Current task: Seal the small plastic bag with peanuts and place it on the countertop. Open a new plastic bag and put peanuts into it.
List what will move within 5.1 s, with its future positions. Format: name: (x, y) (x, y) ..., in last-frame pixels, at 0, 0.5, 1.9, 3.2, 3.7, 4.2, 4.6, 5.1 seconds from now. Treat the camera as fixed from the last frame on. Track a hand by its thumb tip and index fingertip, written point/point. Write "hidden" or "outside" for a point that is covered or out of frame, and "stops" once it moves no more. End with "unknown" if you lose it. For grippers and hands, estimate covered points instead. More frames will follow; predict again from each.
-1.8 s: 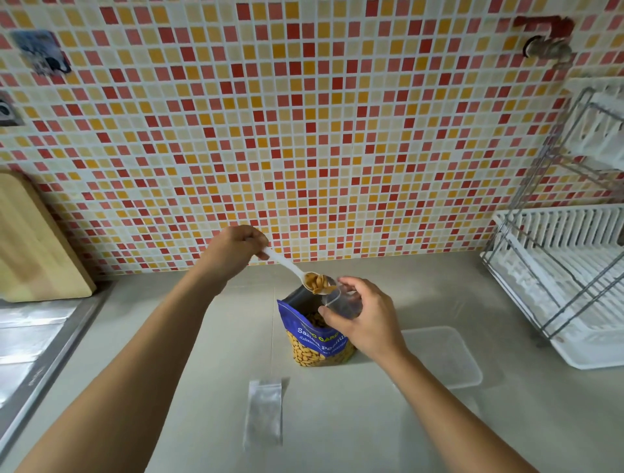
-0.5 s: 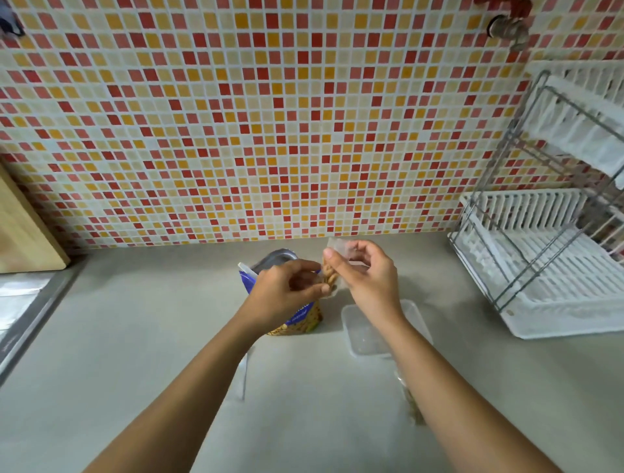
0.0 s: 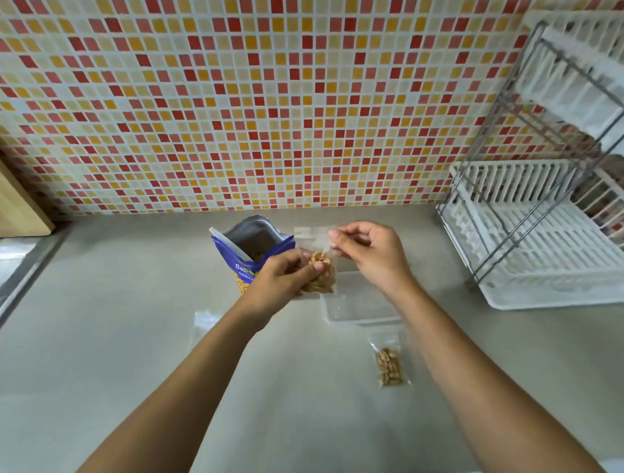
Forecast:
small clear zip bag: (317, 265) (363, 358) (307, 367) stops
small clear zip bag: (204, 325) (204, 325) (201, 332) (215, 307) (226, 288) (236, 288) (250, 287) (239, 282)
left hand: (322, 268)/(323, 274) (351, 364)/(349, 365) (204, 347)/(188, 345) (210, 303)/(212, 296) (218, 283)/(227, 279) (224, 289)/(240, 277) (239, 290)/(238, 275) (232, 284)/(238, 268)
right hand: (331, 237)/(334, 238) (362, 327)/(364, 328) (254, 378)/(270, 353) (246, 301)/(241, 298) (261, 287)/(275, 264) (272, 283)/(282, 265) (285, 282)/(295, 265) (283, 279)/(292, 255)

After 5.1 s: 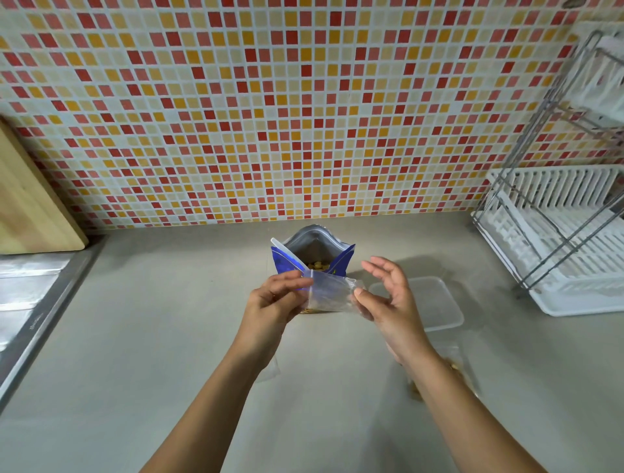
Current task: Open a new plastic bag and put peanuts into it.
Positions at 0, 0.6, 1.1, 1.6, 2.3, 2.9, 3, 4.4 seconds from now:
white plastic spoon: (289, 254) (289, 254) (289, 254) (289, 254) (289, 254) (289, 254) (290, 254) (303, 250)
small clear zip bag: (331, 292) (336, 288) (331, 286) (332, 283) (331, 285) (340, 280) (353, 271) (352, 258)
left hand: (306, 294)/(313, 278) (307, 283)/(311, 291) (301, 281)/(307, 286) (304, 279)/(309, 280) (309, 278)/(315, 278) (301, 248)/(304, 250) (280, 229)/(274, 229) (280, 229)/(288, 237)
right hand: (355, 288)/(366, 263) (348, 288)/(354, 292) (352, 285)/(355, 282) (365, 273)/(360, 272) (305, 309)/(323, 252) (318, 289)/(330, 259) (330, 278)/(341, 249) (337, 261)/(345, 243)

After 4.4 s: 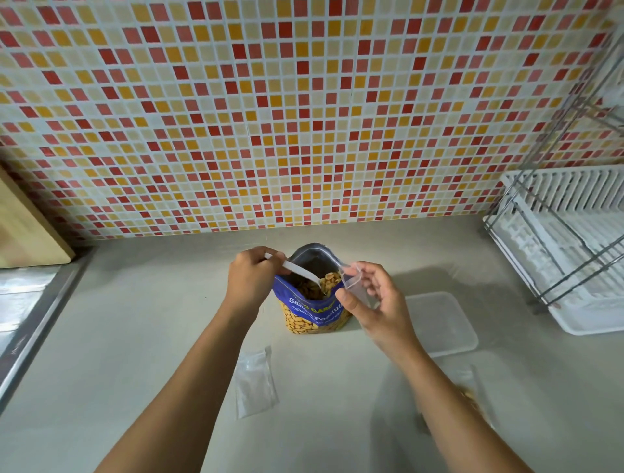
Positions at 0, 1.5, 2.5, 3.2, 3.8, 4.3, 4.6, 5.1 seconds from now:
white plastic spoon: (302, 272) (293, 219) (311, 275) (310, 269) (281, 261) (275, 230) (310, 224) (280, 214)
small clear zip bag: (357, 288) (328, 261) (349, 272) (350, 274) (366, 267) (338, 269) (332, 266) (341, 272)
left hand: (276, 250)/(285, 258) (282, 179)/(286, 192) (301, 252)/(301, 253) (292, 249)/(299, 258) (253, 236)/(262, 247) (247, 196)/(255, 205) (306, 183)/(308, 194) (275, 172)/(274, 184)
right hand: (339, 293)/(348, 268) (297, 267)/(321, 241) (332, 275)/(343, 258) (337, 276)/(345, 256) (347, 266)/(365, 248) (313, 278)/(338, 254) (305, 267)/(329, 246) (325, 257)/(346, 245)

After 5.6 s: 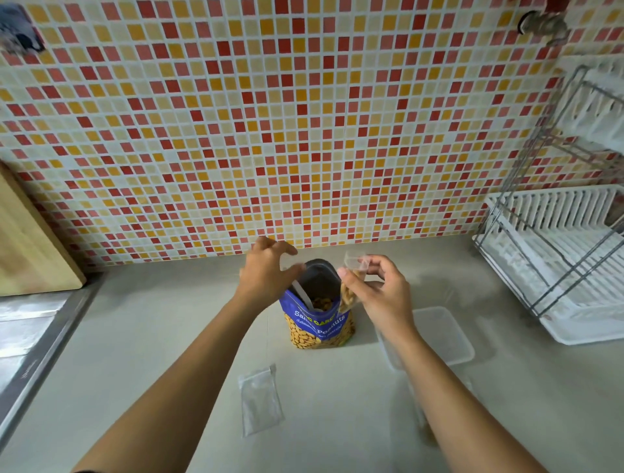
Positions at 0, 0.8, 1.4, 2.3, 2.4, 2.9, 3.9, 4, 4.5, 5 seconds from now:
white plastic spoon: (302, 294) (293, 284) stops
small clear zip bag: (352, 283) (363, 299) (402, 416) (401, 422) stops
small clear zip bag: (260, 400) (260, 400) (260, 400) (260, 400) (260, 400) (261, 402) (308, 389) (308, 388) (329, 370) (358, 371)
left hand: (302, 262)/(295, 251) (373, 307)/(364, 315) (401, 432)/(396, 433) (251, 403)/(233, 408) (250, 407)/(231, 415) (251, 403)/(250, 401) (248, 406)/(225, 390) (255, 387)/(236, 370) (304, 359)/(302, 355) (327, 368)/(330, 361)
right hand: (341, 270)/(358, 261) (375, 275)/(378, 276) (407, 393)/(408, 391) (309, 415)/(312, 394) (300, 423)/(304, 400) (304, 406)/(307, 385) (317, 386)/(318, 377) (318, 385)/(318, 374) (329, 369)/(338, 347) (361, 368)/(367, 350)

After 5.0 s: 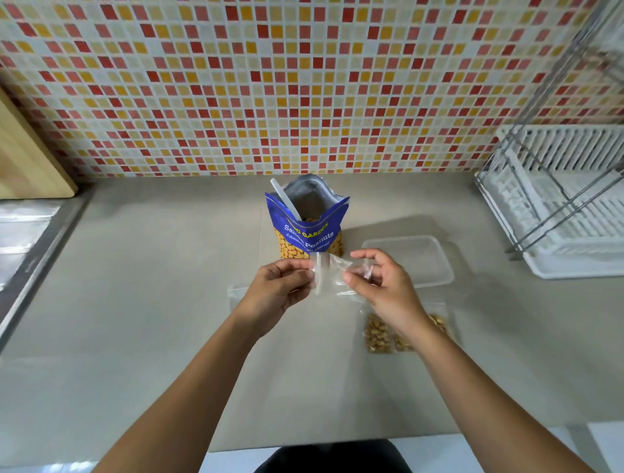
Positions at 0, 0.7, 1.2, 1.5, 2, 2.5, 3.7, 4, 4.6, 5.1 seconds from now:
white plastic spoon: (286, 199) (286, 199) (286, 199) (286, 199) (286, 199) (299, 206) (295, 200) (273, 192) (285, 161) (277, 122)
small clear zip bag: (339, 274) (327, 253) (318, 224) (319, 222) (329, 219) (342, 215) (348, 214) (343, 203) (325, 195) (331, 199)
left hand: (311, 273)/(315, 266) (286, 246)/(283, 258) (299, 211)/(305, 218) (294, 209)/(304, 211) (303, 188)/(308, 195) (296, 180)/(294, 180) (268, 172)/(274, 180) (248, 166)/(256, 176) (264, 123)/(271, 134) (256, 84)/(261, 96)
right hand: (343, 275)/(351, 259) (346, 255)/(353, 242) (287, 254)/(313, 183) (291, 237)/(309, 192) (305, 231)/(318, 196) (320, 215)/(334, 186) (330, 208)/(345, 183) (323, 212)/(340, 183) (297, 202)/(318, 180) (317, 189)/(337, 170)

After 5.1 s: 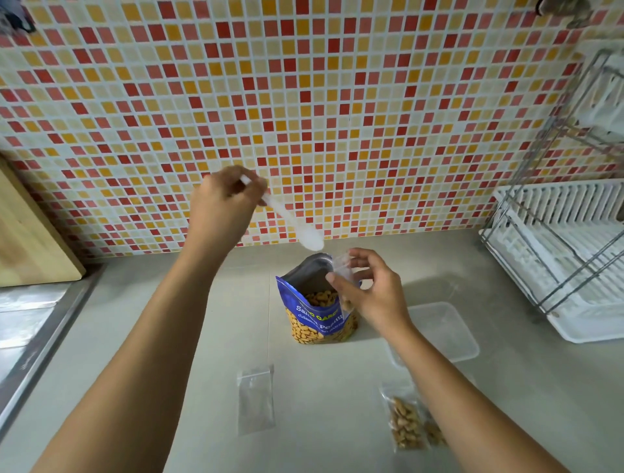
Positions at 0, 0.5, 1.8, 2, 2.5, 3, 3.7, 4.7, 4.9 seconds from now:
white plastic spoon: (287, 215) (318, 288) (305, 278) (295, 276) (284, 250) (309, 243) (304, 279) (297, 277) (297, 277)
small clear zip bag: (344, 283) (349, 290) (369, 280) (366, 278) (344, 280) (335, 278) (350, 285) (370, 351) (370, 392)
left hand: (267, 185)/(272, 193) (306, 265)/(314, 270) (275, 256)/(278, 260) (264, 256)/(269, 261) (253, 227)/(259, 231) (299, 209)/(302, 217) (298, 252)/(298, 255) (371, 359)/(366, 369) (373, 403)/(367, 420)
right hand: (329, 275)/(347, 254) (337, 285)/(352, 265) (351, 288)/(367, 258) (346, 288)/(362, 257) (324, 293)/(340, 260) (313, 289)/(327, 259) (336, 275)/(357, 257) (370, 318)/(372, 319) (366, 365)/(374, 363)

